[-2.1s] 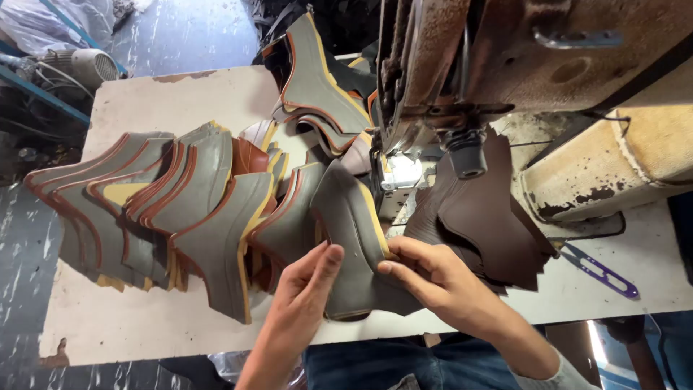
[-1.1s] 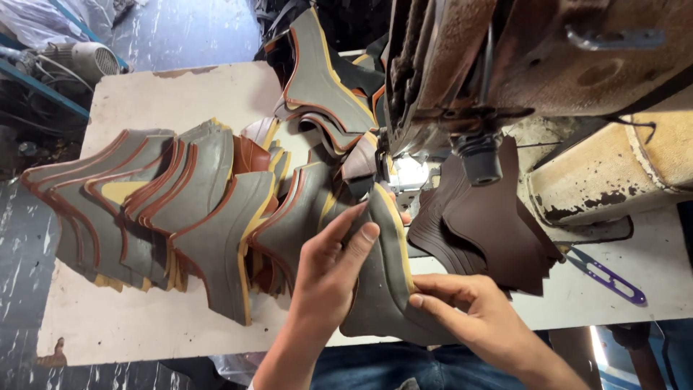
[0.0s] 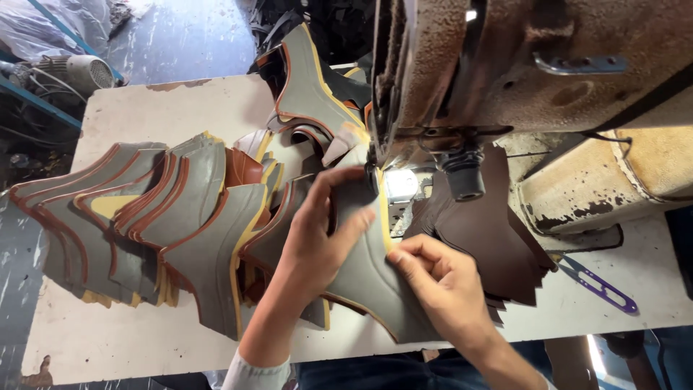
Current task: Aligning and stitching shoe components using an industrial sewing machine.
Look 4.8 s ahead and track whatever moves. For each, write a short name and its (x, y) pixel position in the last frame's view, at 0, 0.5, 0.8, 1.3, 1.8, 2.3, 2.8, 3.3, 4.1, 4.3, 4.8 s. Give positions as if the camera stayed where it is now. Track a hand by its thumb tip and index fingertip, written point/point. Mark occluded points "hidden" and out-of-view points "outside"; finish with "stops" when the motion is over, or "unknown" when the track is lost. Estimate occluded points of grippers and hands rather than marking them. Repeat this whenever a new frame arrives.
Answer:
grey shoe upper with yellow edge: (363, 260) (358, 209) (349, 175) (342, 157) (321, 133) (325, 140) stops
grey shoe upper with yellow edge: (211, 255) (211, 255) (211, 255) (211, 255) (211, 255) (210, 303) (212, 291) (222, 275) (233, 283) (235, 276) (80, 298)
grey shoe upper with yellow edge: hidden hidden hidden hidden hidden hidden hidden (272, 254) (253, 237) stops
grey shoe upper with yellow edge: hidden hidden hidden hidden hidden hidden hidden hidden (256, 367) (255, 363) (209, 312)
dark brown leather lining piece: (485, 227) (485, 227) (485, 227) (485, 227) (474, 230) (503, 225) (333, 257) (318, 239) (393, 313) (316, 331) (283, 307)
left hand: (369, 220)/(362, 175) (350, 193)/(334, 151) (372, 238)/(359, 198) (363, 222)/(359, 201) (358, 191)/(349, 167) (291, 267)/(263, 246) (280, 271)/(272, 264) (192, 295)/(186, 275) (203, 296)/(213, 271) (215, 280)/(200, 276) outside
right hand: (397, 261)/(387, 260) (403, 249)/(395, 241) (394, 262)/(384, 259) (381, 242)/(372, 247) (484, 240)/(514, 225) (530, 232)/(536, 219) (363, 267)/(353, 264) (335, 253)/(339, 259) (392, 300)/(390, 310) (308, 285)/(303, 291) (304, 279)/(298, 271)

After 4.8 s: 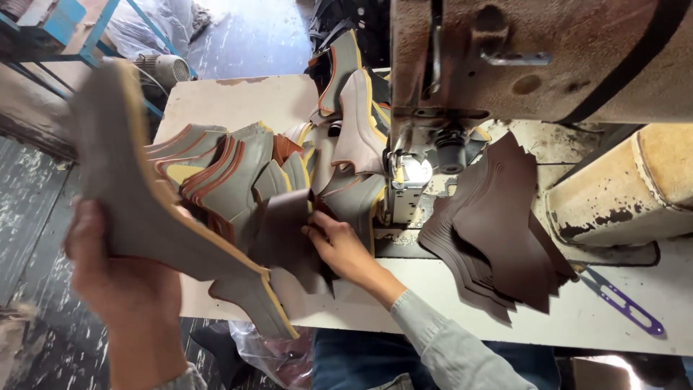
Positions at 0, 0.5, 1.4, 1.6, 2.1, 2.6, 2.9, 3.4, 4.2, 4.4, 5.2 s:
grey shoe upper with yellow edge: (141, 206) (320, 236) (370, 228) (371, 227) (359, 231) (369, 191) (371, 169) (361, 157) (359, 134) stops
grey shoe upper with yellow edge: (273, 182) (273, 182) (273, 182) (273, 182) (273, 182) (273, 182) (273, 182) (273, 182) (273, 182) (273, 182) (290, 173)
dark brown leather lining piece: (500, 222) (500, 222) (500, 222) (500, 222) (500, 222) (500, 222) (500, 222) (500, 222) (477, 217) (486, 219) (462, 223)
left hand: (88, 220)/(85, 212) (302, 240)/(309, 214) (366, 198)/(381, 163) (367, 185)/(379, 166) (358, 170)/(364, 155) (369, 193)/(365, 147) (362, 157)/(354, 127) (366, 197)/(365, 167) (372, 150)/(366, 131) (340, 169)/(336, 146) (304, 199)/(260, 156)
right hand: (311, 234)/(308, 228) (342, 242)/(333, 236) (385, 271)/(375, 259) (382, 269)/(374, 267) (376, 261)/(371, 261) (402, 212)/(395, 214) (405, 205)/(399, 205) (378, 212)/(374, 218) (487, 219)/(514, 213) (510, 212)/(522, 209) (485, 236)/(490, 229)

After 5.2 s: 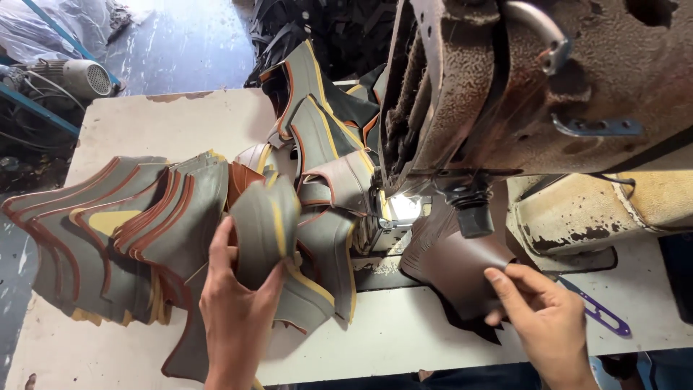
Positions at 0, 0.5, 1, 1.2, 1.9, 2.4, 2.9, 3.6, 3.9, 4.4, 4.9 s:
grey shoe upper with yellow edge: (265, 238) (269, 303) (279, 354) (311, 314) (444, 334) (435, 357) (387, 384) (365, 293) (354, 292) (368, 242) (349, 194)
grey shoe upper with yellow edge: (191, 344) (191, 344) (191, 344) (191, 344) (213, 331) (267, 250) (262, 258) stops
dark brown leather lining piece: (463, 271) (347, 272) (336, 242) (351, 272) (404, 329) (383, 352) (350, 380) hidden hidden hidden hidden
left hand: (285, 268)/(225, 220) (280, 311)/(275, 297) (294, 331)/(291, 306) (317, 303)/(317, 278) (222, 359)/(156, 351) (335, 322)/(311, 285) (372, 309)/(394, 284) (370, 247)/(378, 220) (358, 224)/(359, 207) (374, 242)/(364, 192) (371, 261)/(359, 213)
right hand: (492, 286)/(494, 274) (364, 298)/(353, 297) (351, 272)/(343, 275) (354, 317)/(347, 317) (466, 354)/(453, 338) (451, 369)/(432, 355) (416, 362)/(430, 389) (383, 326)/(376, 331) (381, 315)/(373, 320) (412, 273)/(401, 264) (393, 278)/(385, 276)

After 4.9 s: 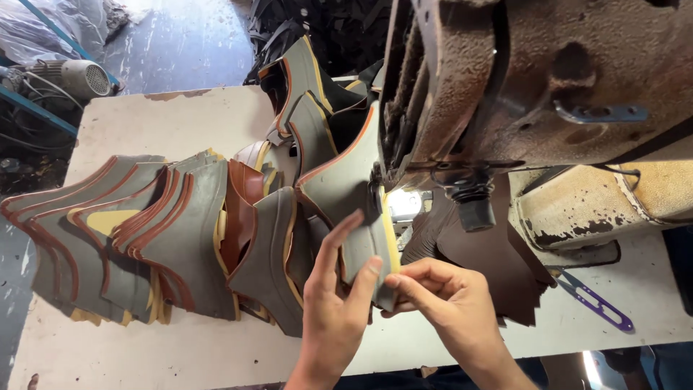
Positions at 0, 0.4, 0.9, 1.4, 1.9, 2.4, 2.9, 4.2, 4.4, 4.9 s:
grey shoe upper with yellow edge: (352, 200) (350, 165) (328, 136) (343, 154) stops
grey shoe upper with yellow edge: (265, 260) (265, 260) (265, 260) (265, 260) (274, 252) (299, 249) (259, 282) (353, 319) (363, 337) (361, 304)
dark brown leather lining piece: (489, 249) (489, 249) (489, 249) (490, 249) (446, 262) (415, 280) (363, 280) hidden hidden hidden
left hand: (375, 267)/(362, 218) (367, 232)/(363, 207) (372, 207)/(359, 187) (350, 218)/(326, 184) (277, 278)/(260, 267) (312, 294)/(318, 279) (238, 329)/(247, 285) (317, 309)/(343, 300) (340, 295)/(360, 258) (365, 258)/(370, 226)
right hand: (398, 284)/(389, 282) (387, 254)/(379, 256) (485, 243)/(487, 229) (519, 249)/(536, 247) (480, 283)/(479, 267) (450, 292)/(444, 287) (400, 289)/(392, 286) (383, 321)/(379, 338) (398, 346)/(395, 356) (378, 331)/(370, 335)

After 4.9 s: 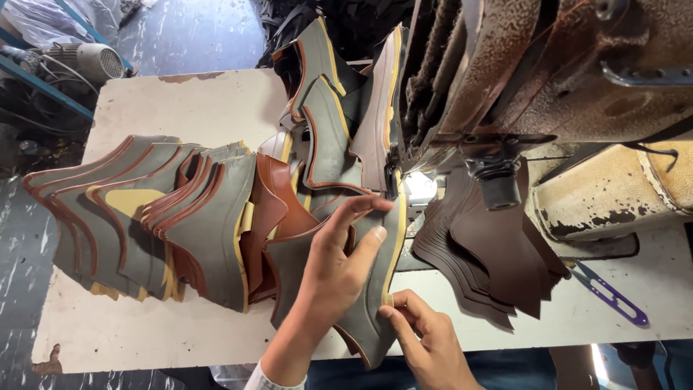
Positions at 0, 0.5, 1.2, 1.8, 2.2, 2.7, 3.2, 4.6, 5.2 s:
grey shoe upper with yellow edge: (370, 287) (371, 281) (379, 212) (367, 156) (336, 112) (330, 136) stops
grey shoe upper with yellow edge: (290, 271) (290, 271) (290, 271) (290, 271) (290, 271) (315, 253) (333, 290) (369, 253) (391, 305)
dark brown leather lining piece: (498, 241) (498, 241) (498, 241) (498, 241) (498, 241) (504, 245) (396, 273) hidden hidden
left hand: (377, 238)/(384, 206) (376, 215)/(377, 191) (375, 204)/(358, 161) (380, 237)/(380, 207) (384, 188)/(376, 171) (327, 250)/(301, 209) (322, 281)/(317, 251) (348, 267)/(342, 220) (367, 293)/(377, 306)
right hand: (387, 315)/(379, 319) (396, 306)/(391, 311) (426, 260)/(418, 255) (394, 268)/(384, 270) (484, 231)/(476, 219) (550, 242)/(554, 239) (448, 276)/(438, 268) (389, 287)/(375, 275) (427, 332)/(424, 335)

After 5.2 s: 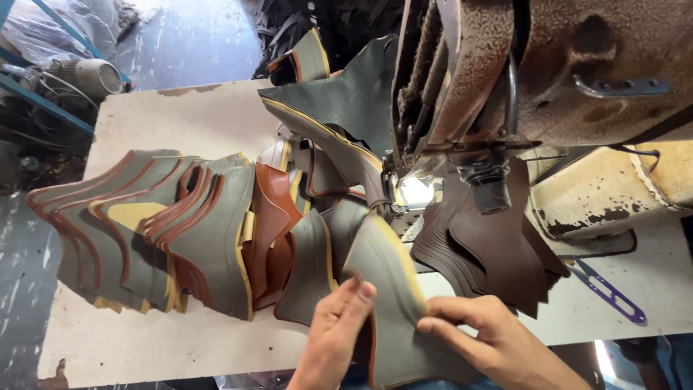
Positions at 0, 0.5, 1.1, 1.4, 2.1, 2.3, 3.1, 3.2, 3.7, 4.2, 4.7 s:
grey shoe upper with yellow edge: (392, 303) (385, 289) (371, 287) (377, 274) (376, 201) (365, 174) (343, 133) (348, 129) (350, 140) stops
grey shoe upper with yellow edge: (309, 271) (309, 271) (309, 271) (309, 271) (309, 271) (309, 271) (309, 271) (309, 271) (318, 283) (370, 284) (375, 306)
dark brown leather lining piece: (498, 241) (498, 241) (498, 241) (498, 241) (498, 241) (498, 241) (498, 241) (485, 231) (481, 232) (359, 191) hidden
left hand: (369, 292)/(379, 305) (381, 253)/(389, 204) (374, 222)/(380, 198) (383, 218)/(379, 182) (374, 198)/(331, 142) (381, 230)/(376, 198) (376, 183)/(363, 162) (380, 183)/(364, 157) (309, 292)/(266, 241) (365, 289)/(357, 274) (371, 261)/(380, 233)
right hand: (428, 329)/(426, 331) (406, 328)/(393, 311) (395, 317)/(390, 320) (410, 292)/(401, 295) (423, 253)/(414, 243) (404, 262)/(394, 261) (504, 219)/(514, 197) (497, 241)/(529, 222) (522, 241)/(522, 223) (405, 306)/(390, 295) (418, 325)/(409, 329)

